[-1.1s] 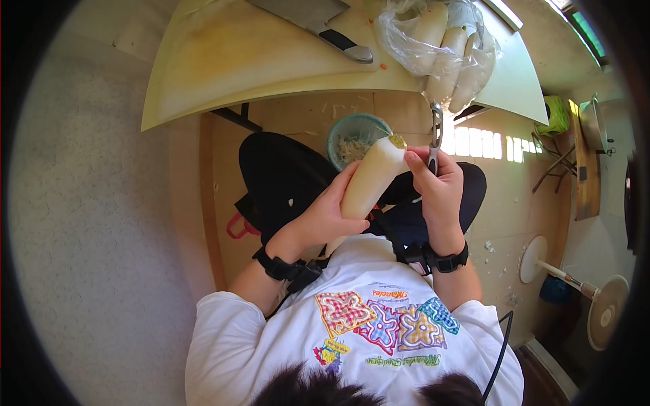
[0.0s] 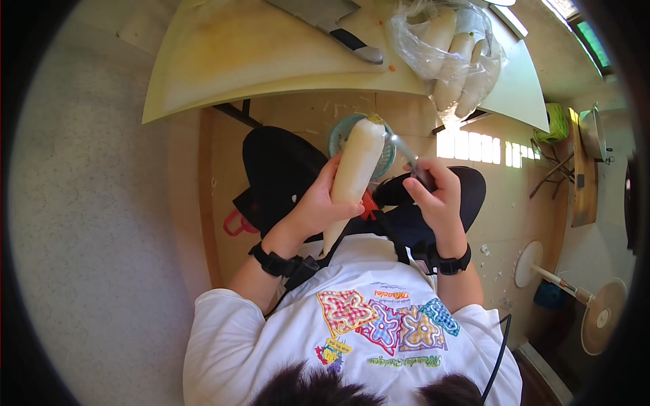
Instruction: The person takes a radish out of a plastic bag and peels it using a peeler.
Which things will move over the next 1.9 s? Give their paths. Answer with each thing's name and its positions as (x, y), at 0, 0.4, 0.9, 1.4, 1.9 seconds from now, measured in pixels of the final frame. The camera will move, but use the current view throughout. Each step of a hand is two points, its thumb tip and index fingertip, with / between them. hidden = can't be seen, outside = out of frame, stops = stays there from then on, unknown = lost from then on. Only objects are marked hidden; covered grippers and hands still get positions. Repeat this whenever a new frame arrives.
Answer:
white daikon radish: (354, 175) (358, 181) (363, 191) (366, 192) (364, 187)
metal peeler with dark handle: (410, 159) (381, 175) (396, 168) (405, 157) (441, 136)
left hand: (361, 209)/(353, 151) (361, 215)/(357, 162) (369, 224)/(370, 169) (364, 229)/(365, 170) (365, 228)/(365, 172)
right hand: (401, 181)/(411, 175) (385, 187)/(395, 177) (399, 178)/(408, 170) (406, 168)/(415, 162) (444, 149)/(447, 146)

